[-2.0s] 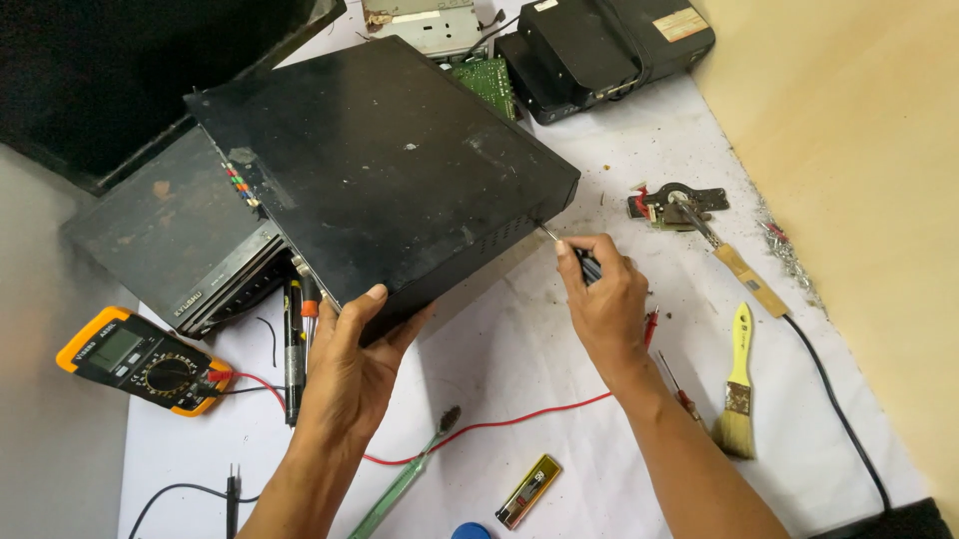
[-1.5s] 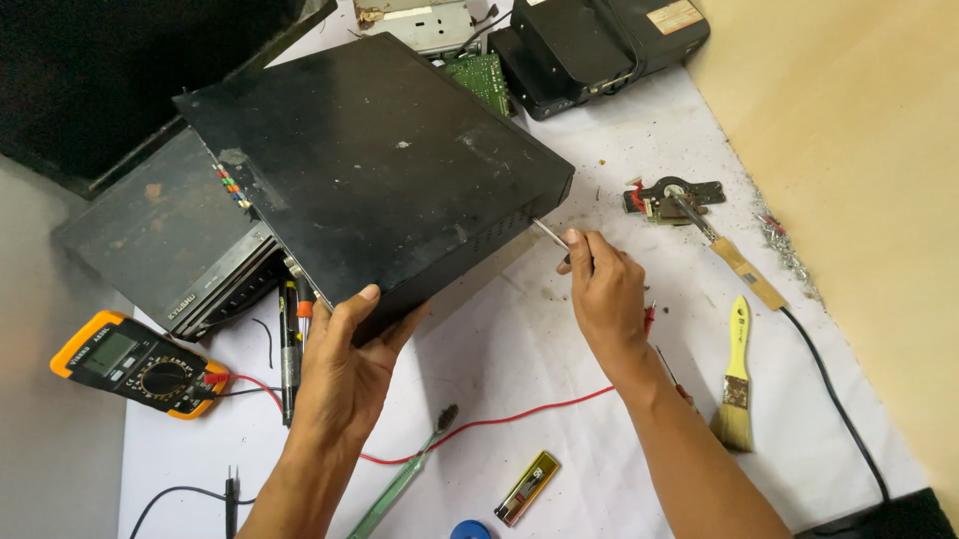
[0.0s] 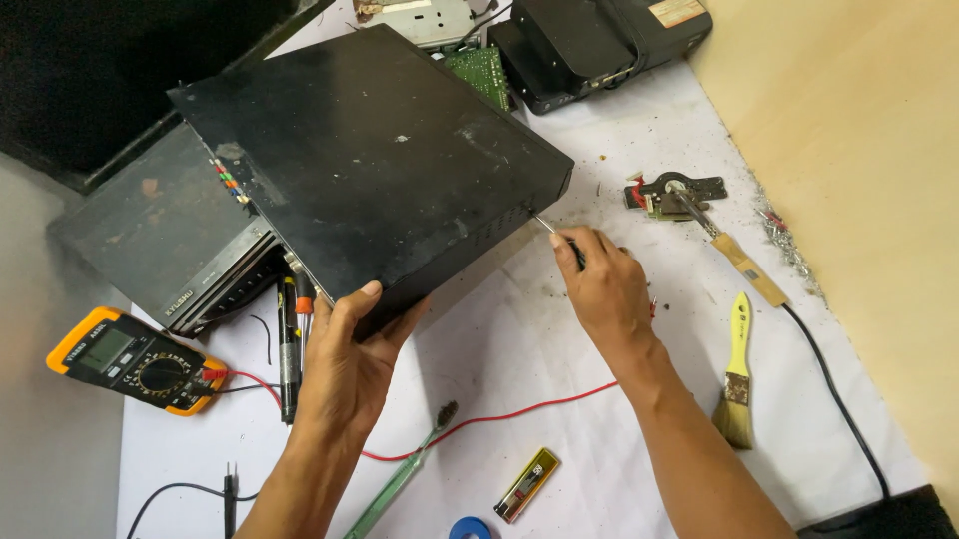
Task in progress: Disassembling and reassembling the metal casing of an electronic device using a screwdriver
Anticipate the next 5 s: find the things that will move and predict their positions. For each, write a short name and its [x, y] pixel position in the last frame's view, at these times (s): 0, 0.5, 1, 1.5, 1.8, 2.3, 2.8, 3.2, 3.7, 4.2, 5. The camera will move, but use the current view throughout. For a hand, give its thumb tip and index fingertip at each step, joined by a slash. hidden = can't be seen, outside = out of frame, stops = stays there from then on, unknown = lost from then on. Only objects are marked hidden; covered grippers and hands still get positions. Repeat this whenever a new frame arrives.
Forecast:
black metal-cased electronic device: [372, 165] [373, 169] [372, 168] [378, 176] [381, 176] [420, 208] [449, 252] [454, 278] [409, 234] [367, 157] [429, 149]
black-handled screwdriver: [569, 247] [554, 240] [570, 242] [515, 279] [517, 269] [586, 280] [644, 281] [619, 164] outside [536, 292] [607, 183]
left hand: [381, 275]/[354, 273] [373, 271]/[354, 272] [396, 281]/[374, 274] [385, 278]/[372, 287] [396, 294]/[384, 278] [218, 318]/[295, 275] [194, 323]/[255, 297] [235, 358]/[295, 340] [328, 379]/[355, 349] [354, 253]/[370, 239] [384, 229]/[418, 209]
right hand: [552, 239]/[560, 246] [547, 246]/[548, 227] [559, 239]/[544, 231] [518, 204]/[507, 234] [487, 214]/[499, 237] [543, 255]/[567, 262] [586, 277]/[586, 251] [584, 165]/[562, 168] outside [521, 217]/[501, 231] [574, 152]/[570, 176]

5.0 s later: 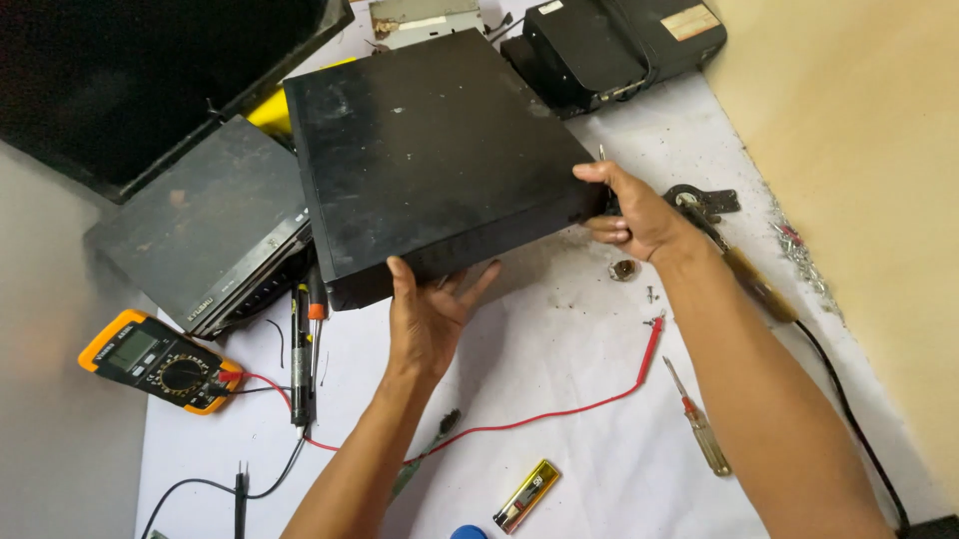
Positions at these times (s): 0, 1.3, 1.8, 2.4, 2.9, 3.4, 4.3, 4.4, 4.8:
black-handled screwdriver: [610, 195] [701, 290] [736, 309] [700, 314] [678, 320] [703, 319] [521, 289] [506, 289] [488, 296]
small metal screw: [649, 322] [649, 322] [649, 322] [649, 322] [648, 325] [662, 307] [474, 288] [463, 286] hidden
left hand: [387, 239]/[425, 219] [390, 237]/[439, 231] [395, 234]/[444, 233] [396, 234]/[444, 231] [402, 235]/[450, 232] [459, 297]/[455, 259] [491, 323]/[462, 324] [489, 325]/[459, 327] [491, 330]/[473, 331]
right hand: [576, 165]/[573, 187] [664, 281]/[668, 276] [682, 304]/[679, 291] [667, 319]/[661, 306] [649, 328]/[652, 316] [664, 312]/[667, 304] [468, 283]/[467, 277] [459, 282]/[456, 275] [443, 279]/[441, 273]

